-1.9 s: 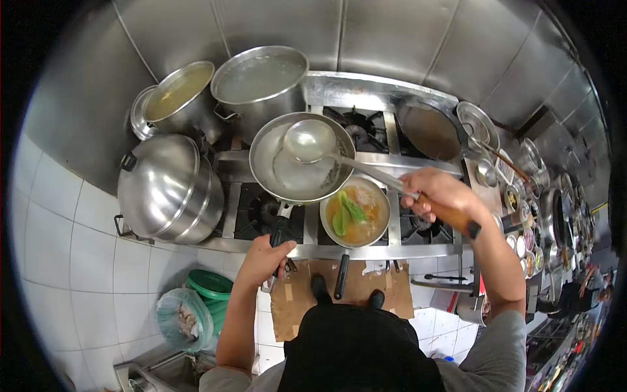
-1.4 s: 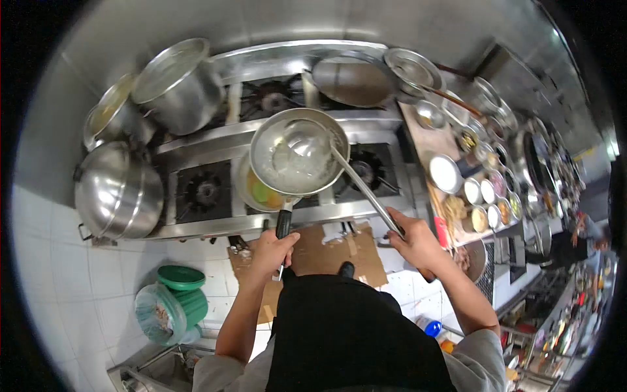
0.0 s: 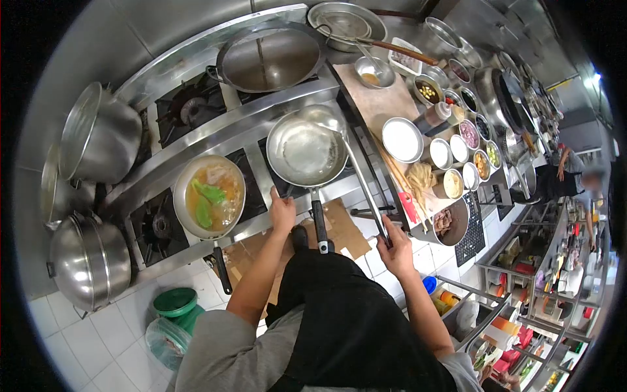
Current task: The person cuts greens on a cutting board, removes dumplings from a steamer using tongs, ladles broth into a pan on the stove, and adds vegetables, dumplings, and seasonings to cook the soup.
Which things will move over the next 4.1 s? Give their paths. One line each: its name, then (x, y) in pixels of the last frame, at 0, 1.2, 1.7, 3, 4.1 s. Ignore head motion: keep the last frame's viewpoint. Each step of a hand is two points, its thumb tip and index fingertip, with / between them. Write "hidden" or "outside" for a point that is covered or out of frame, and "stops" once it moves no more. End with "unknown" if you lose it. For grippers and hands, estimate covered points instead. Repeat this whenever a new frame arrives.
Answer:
long steel ladle with wooden handle: (357, 171) (400, 116) (401, 122) stops
left hand: (287, 196)/(278, 188) (305, 306)/(300, 304) (343, 256)/(334, 248) (337, 271)/(330, 266) (293, 276)/(292, 278)
right hand: (381, 239)/(386, 215) (417, 149)/(422, 138) (462, 214)/(461, 215) (476, 202)/(470, 201) (481, 207)/(474, 205)

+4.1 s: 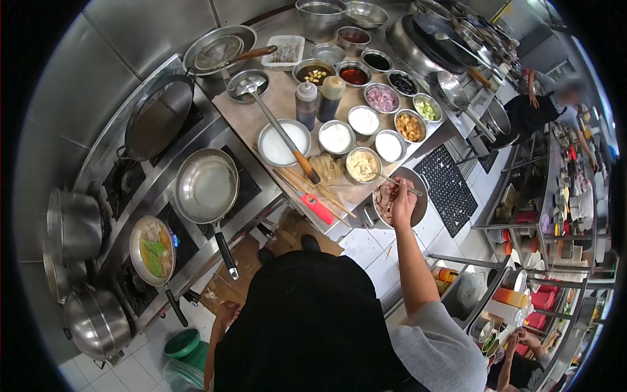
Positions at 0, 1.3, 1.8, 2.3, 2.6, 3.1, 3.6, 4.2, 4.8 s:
long steel ladle with wooden handle: (275, 124) (275, 124) (275, 124) (275, 124) (275, 124) (275, 124) (267, 116) (262, 180) (225, 219)
small metal spoon: (385, 178) (304, 156) (369, 176) (368, 182) stops
dark sauce squeeze bottle with yellowish top: (330, 98) (330, 98) (330, 98) (330, 98) (331, 92) (347, 70) (190, 222) (196, 249) (196, 254)
left hand: (238, 302)/(239, 304) (218, 302)/(216, 301) (289, 153)/(273, 126) (333, 118)/(311, 111) (352, 105)/(324, 87) (369, 72)/(351, 61) (205, 224)/(184, 209) (202, 241)/(193, 240) (201, 242)/(192, 240)
right hand: (403, 180)/(395, 180) (320, 171)/(316, 166) (369, 180)/(368, 177) (418, 214)/(429, 197) (422, 216)/(430, 202) (419, 215)/(420, 207) (291, 152)/(289, 135) (295, 218)/(293, 202) (244, 241)/(243, 239)

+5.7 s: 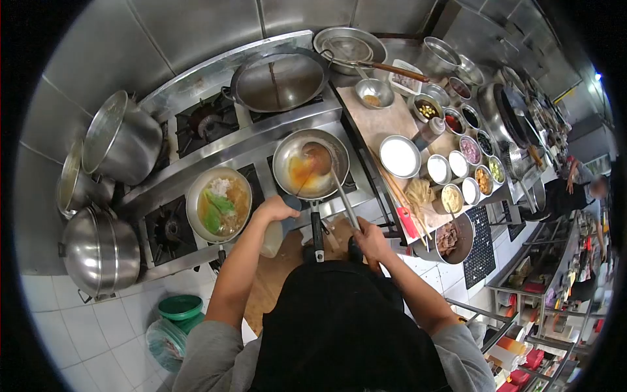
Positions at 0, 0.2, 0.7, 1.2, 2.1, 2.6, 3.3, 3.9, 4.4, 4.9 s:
long steel ladle with wooden handle: (343, 196) (340, 204) (357, 190) (379, 167) (389, 133) (423, 154) (411, 170) stops
dark sauce squeeze bottle with yellowish top: (280, 223) (279, 221) (282, 213) (369, 133) (475, 107) (450, 131) (470, 156) (467, 168) stops
left hand: (298, 216)/(281, 208) (300, 214)/(283, 204) (300, 205)/(288, 187) (396, 142)/(390, 115) (493, 115)/(491, 101) (469, 137)/(462, 118) (486, 156)/(490, 138) (445, 302)/(453, 300) (407, 372)/(413, 370) (402, 379)/(408, 375)
right hand: (355, 230)/(356, 221) (354, 228)/(348, 230) (373, 234)/(377, 212) (396, 215)/(400, 194) (399, 165)/(403, 152) (434, 201)/(441, 185) (403, 318)/(407, 317) unknown

